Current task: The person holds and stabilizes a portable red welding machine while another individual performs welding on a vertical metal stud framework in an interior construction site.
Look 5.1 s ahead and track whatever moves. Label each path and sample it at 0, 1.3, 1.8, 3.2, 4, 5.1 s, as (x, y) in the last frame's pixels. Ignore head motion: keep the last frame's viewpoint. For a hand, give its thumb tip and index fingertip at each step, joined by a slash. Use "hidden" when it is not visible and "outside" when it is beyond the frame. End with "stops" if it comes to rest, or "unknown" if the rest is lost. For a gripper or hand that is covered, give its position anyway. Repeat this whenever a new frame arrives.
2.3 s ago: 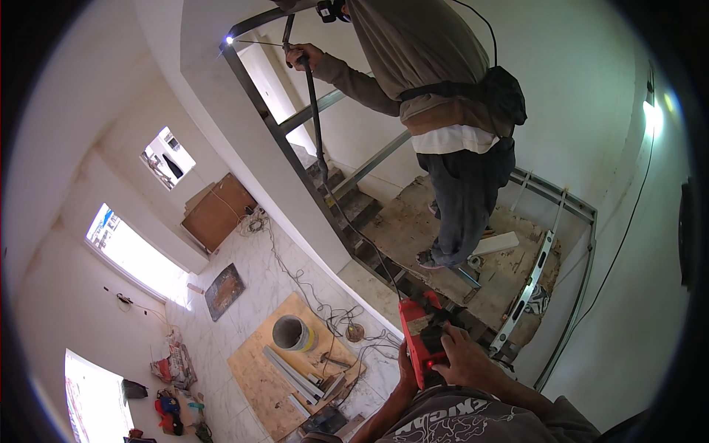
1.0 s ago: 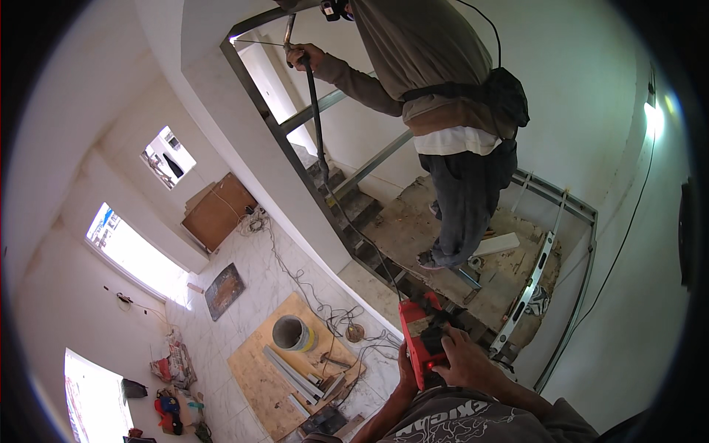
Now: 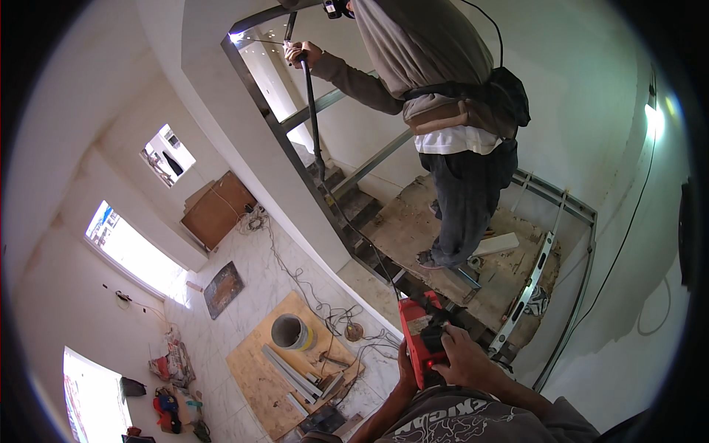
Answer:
red portable welding machine: (424, 334) (424, 334) (433, 319) (434, 270) (417, 266) (438, 245)
left hand: (405, 339)/(422, 332) (403, 339)/(421, 329) (411, 321)/(430, 313) (424, 282)/(427, 268) (407, 273)/(420, 261) (415, 236)/(434, 234)
right hand: (435, 367)/(443, 332) (434, 365)/(444, 335) (444, 352)/(455, 319) (445, 295)/(452, 268) (405, 289)/(431, 257) (462, 231)/(450, 228)

